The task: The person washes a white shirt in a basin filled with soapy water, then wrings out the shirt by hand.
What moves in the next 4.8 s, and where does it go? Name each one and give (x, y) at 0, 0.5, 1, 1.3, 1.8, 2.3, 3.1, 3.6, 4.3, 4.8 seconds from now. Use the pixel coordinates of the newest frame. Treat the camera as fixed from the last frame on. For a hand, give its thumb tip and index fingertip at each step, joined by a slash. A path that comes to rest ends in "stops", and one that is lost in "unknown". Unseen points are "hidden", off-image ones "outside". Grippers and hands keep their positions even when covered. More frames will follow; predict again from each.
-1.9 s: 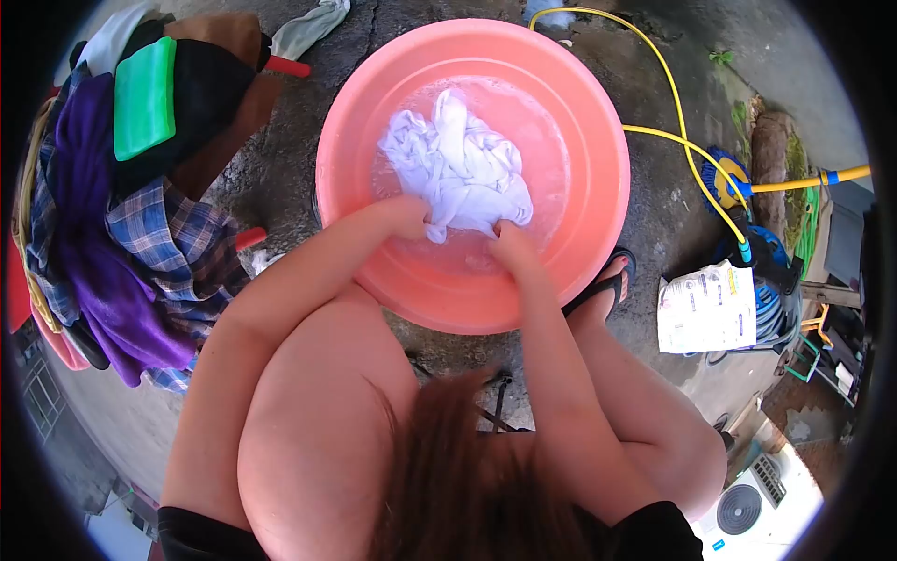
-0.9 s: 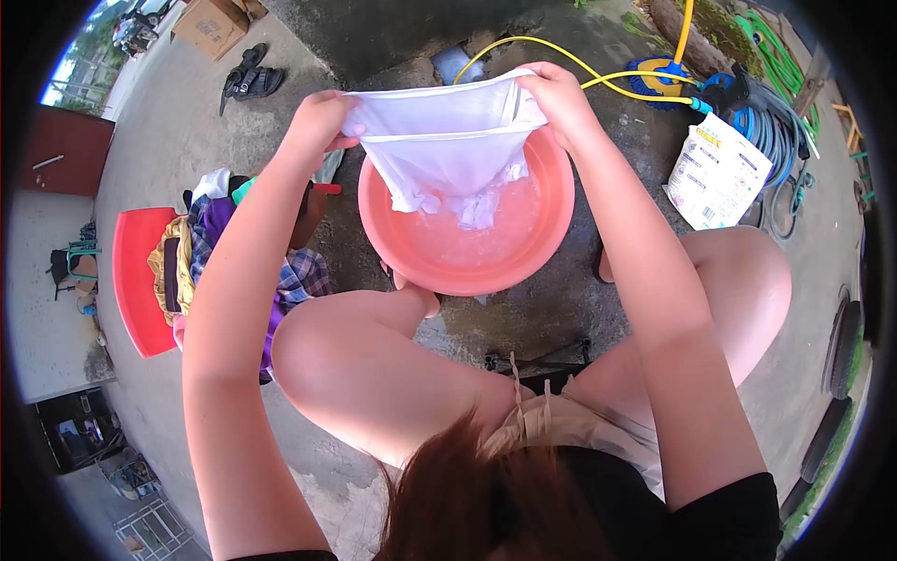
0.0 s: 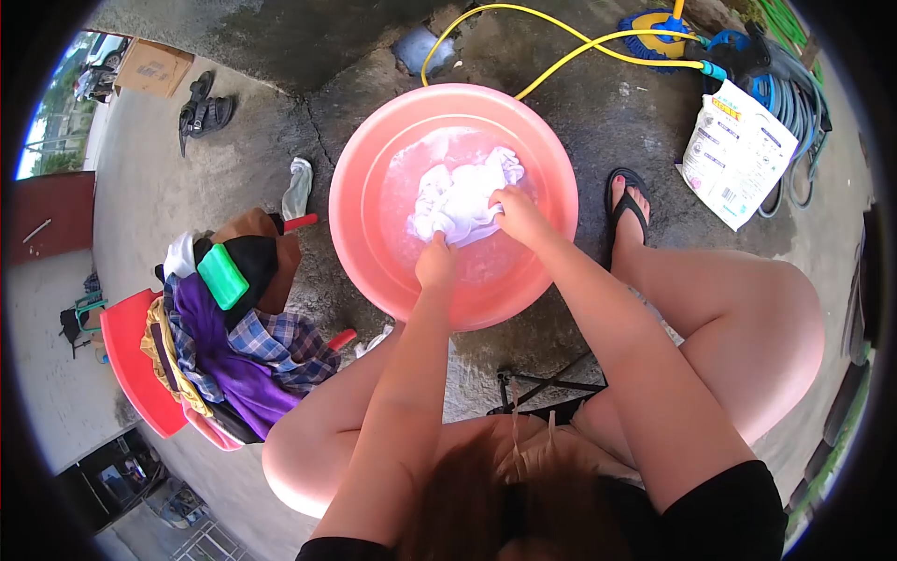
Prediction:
white shirt: (464, 196) (467, 213) (434, 250) (418, 286) (401, 258) (432, 268) (463, 188) (368, 229) (450, 235) (381, 168)
left hand: (451, 244)/(442, 242) (466, 263)/(448, 257) (245, 258)/(228, 237) (246, 226)/(228, 206) (323, 178)/(322, 173) (386, 278)/(309, 80) (507, 151)/(506, 164) (257, 76)/(332, 103) (530, 296)/(518, 197) (387, 168)/(386, 116)
right hand: (498, 211)/(492, 206) (520, 238)/(513, 236) (501, 116)/(481, 98) (410, 117)/(387, 95) (383, 210)/(348, 127) (352, 141)/(355, 147) (338, 58)/(356, 94) (411, 309)/(391, 216) (419, 118)/(381, 104) (466, 77)/(475, 97)

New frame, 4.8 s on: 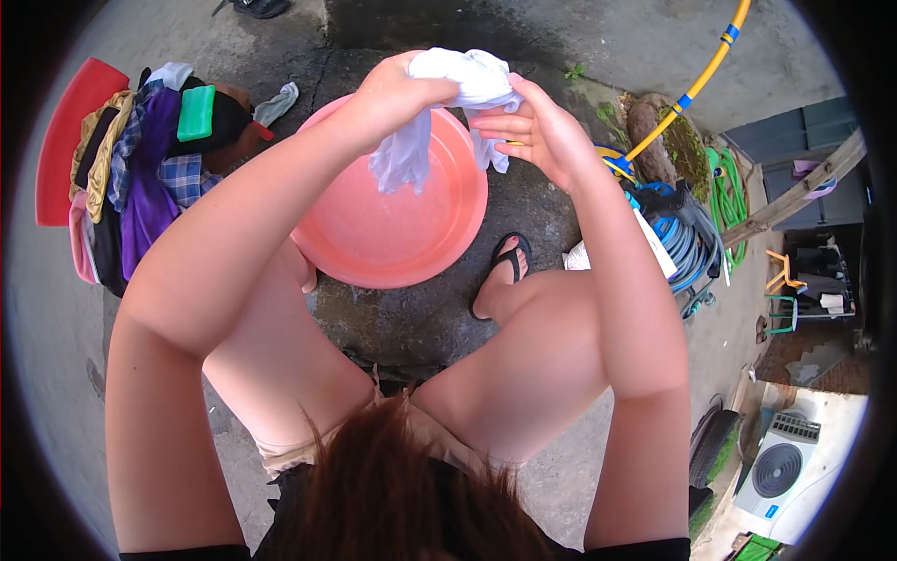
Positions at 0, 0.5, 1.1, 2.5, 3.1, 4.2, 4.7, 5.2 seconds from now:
white shirt: (442, 91) (437, 115) (470, 134) (454, 139) (446, 118) (467, 48) (474, 89) (491, 84)
left hand: (454, 89)/(458, 75) (481, 82)/(473, 68) (443, 54)/(456, 61) (498, 140)/(504, 137) (488, 112)/(483, 104) (482, 153)/(489, 124) (500, 144)/(490, 122) (455, 90)/(478, 111)
right hand: (508, 83)/(490, 101) (432, 125)/(497, 47) (480, 99)/(501, 48) (467, 25)/(455, 43) (476, 78)/(470, 41) (444, 54)/(438, 38) (465, 26)/(462, 43) (478, 40)/(476, 49)

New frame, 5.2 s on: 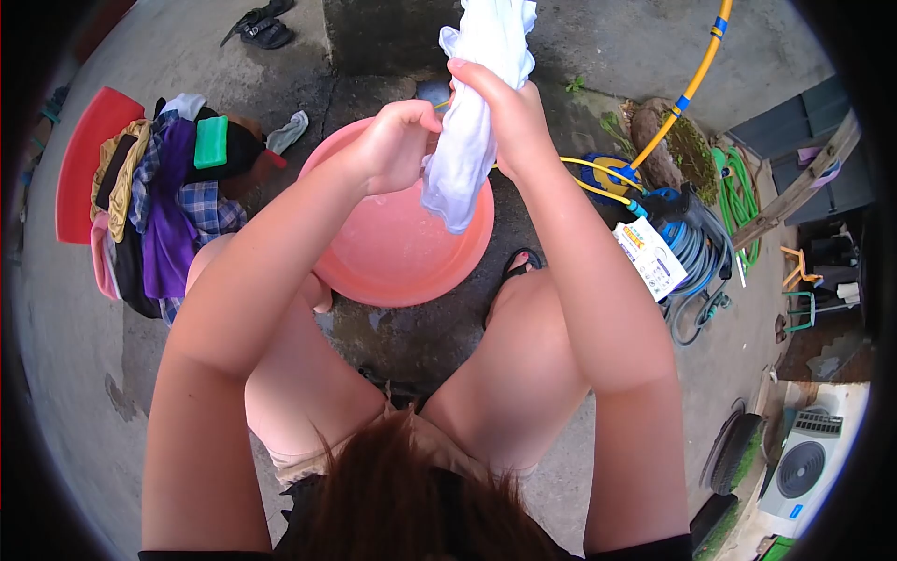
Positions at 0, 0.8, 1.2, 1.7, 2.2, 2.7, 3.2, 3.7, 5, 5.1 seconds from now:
white shirt: (474, 105) (468, 103) (446, 113) (449, 125) (446, 130) (441, 140) (406, 138) (423, 210) (411, 147) (408, 144)
left hand: (443, 114)/(470, 131) (417, 92)/(431, 90) (393, 38)/(395, 62) (503, 120)/(467, 159) (490, 143)/(457, 174) (415, 113)/(412, 124) (413, 64)/(412, 82) (411, 104)/(402, 128) (390, 73)/(399, 79) (386, 68)/(393, 73)
right hand: (456, 66)/(458, 74) (465, 61)/(454, 64) (467, 68)/(461, 74) (416, 109)/(397, 115) (416, 132)/(415, 131) (447, 101)/(437, 107) (405, 159)/(407, 154) (428, 162)/(422, 169) (446, 152)/(454, 137) (453, 138)/(461, 133)

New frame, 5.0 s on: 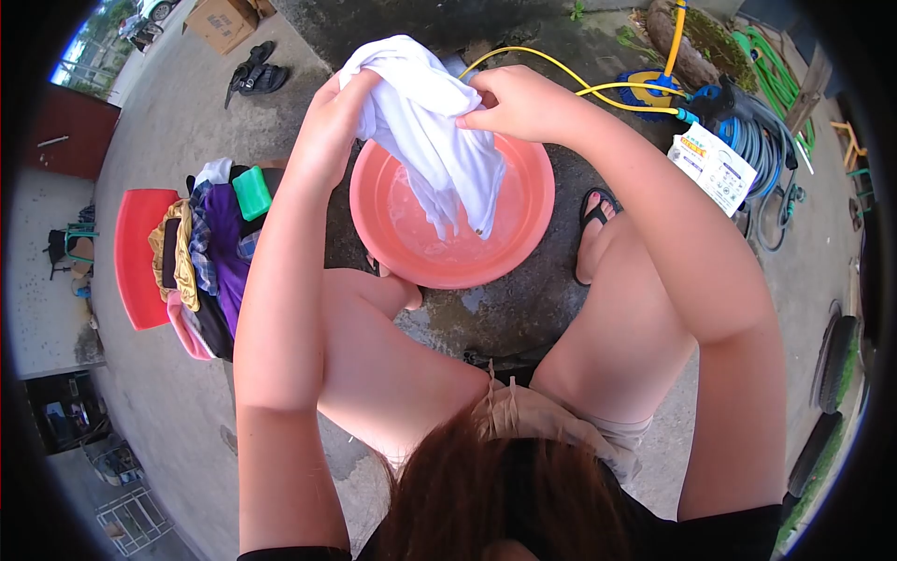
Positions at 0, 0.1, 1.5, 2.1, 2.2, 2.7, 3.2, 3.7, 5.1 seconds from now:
white shirt: (432, 129) (427, 128) (479, 147) (467, 178) (473, 176) (454, 165) (418, 166) (420, 151) (460, 196)
left hand: (375, 71)/(390, 71) (369, 68)/(382, 69) (454, 140)/(460, 134) (442, 107)/(420, 117) (445, 103)/(421, 112) (392, 71)/(383, 99) (294, 64)/(301, 75) (279, 84)/(284, 103) (447, 240)/(438, 237)
right hand: (468, 121)/(472, 104) (468, 105)/(476, 97) (499, 41)/(482, 48) (453, 138)/(468, 109) (451, 135)/(462, 112) (459, 139)/(465, 121) (504, 183)/(511, 175) (496, 82)/(479, 75) (485, 222)/(487, 217)

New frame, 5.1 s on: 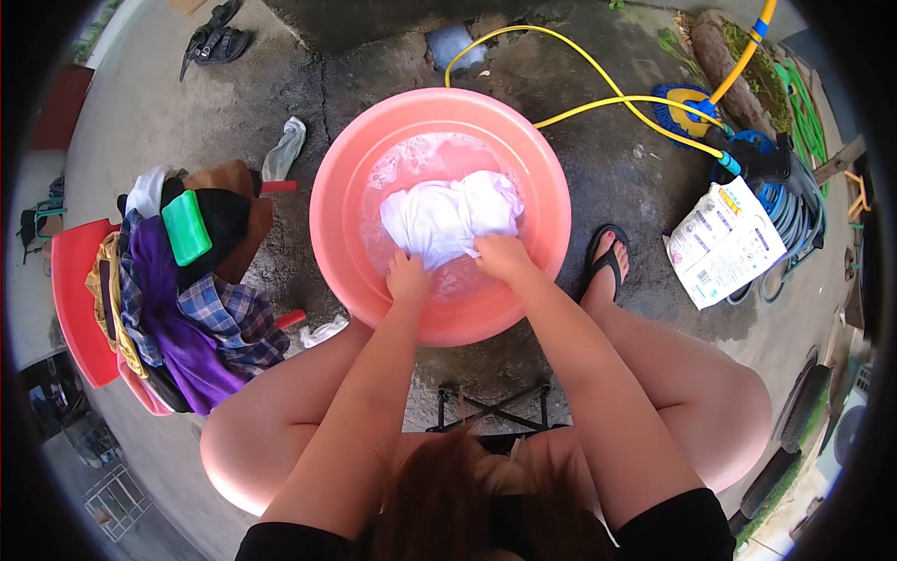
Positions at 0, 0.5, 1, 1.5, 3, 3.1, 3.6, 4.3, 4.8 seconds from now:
white shirt: (448, 217) (454, 234) (422, 190) (410, 177) (419, 274) (414, 260) (445, 267) (436, 312) (440, 294)
left hand: (428, 271)/(418, 265) (407, 266)/(398, 266) (264, 117)/(282, 115) (295, 120)/(302, 111) (201, 157)/(198, 126) (176, 181)/(195, 162) (327, 148)/(344, 148) (461, 255)/(454, 209) (391, 242)/(386, 133)
right hand: (477, 256)/(480, 248) (495, 262)/(497, 249) (547, 49)/(549, 37) (504, 98)/(509, 97) (681, 114)/(670, 63) (703, 89)/(697, 49) (602, 103)/(560, 119) (439, 255)/(462, 186) (472, 237)/(456, 191)

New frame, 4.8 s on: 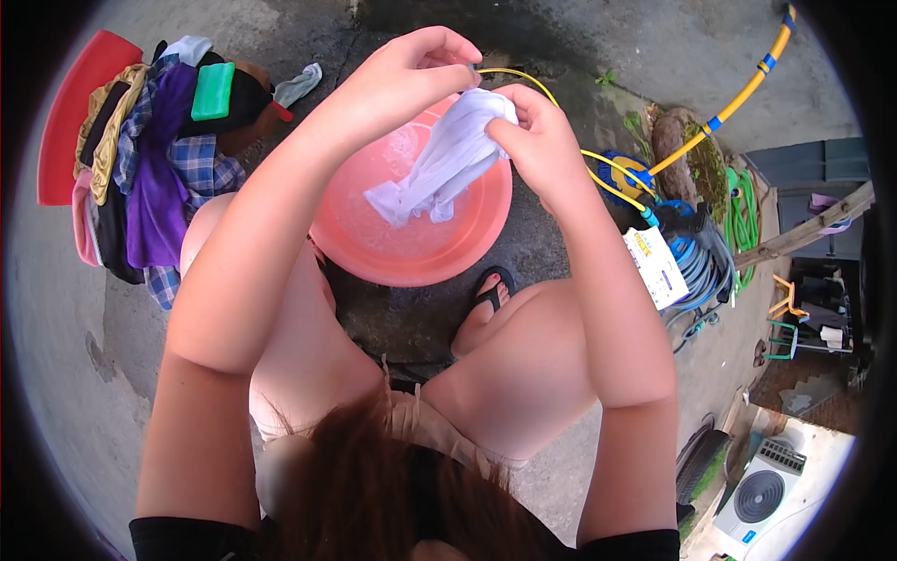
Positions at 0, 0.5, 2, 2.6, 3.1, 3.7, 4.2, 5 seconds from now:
white shirt: (448, 157) (466, 157) (433, 118) (452, 97) (519, 103) (522, 122) (507, 130) (457, 107)
left hand: (476, 83)/(475, 58) (529, 164)/(526, 143) (487, 70)/(461, 97) (492, 55)/(475, 55) (531, 160)/(513, 102) (543, 172)/(533, 132) (527, 181)/(518, 150) (497, 79)/(486, 85)
right hand: (487, 121)/(481, 105) (506, 80)/(480, 59) (418, 166)/(428, 121) (433, 105)/(423, 104) (552, 50)/(511, 51) (552, 42)/(505, 66) (552, 50)/(515, 81) (429, 143)/(423, 106)

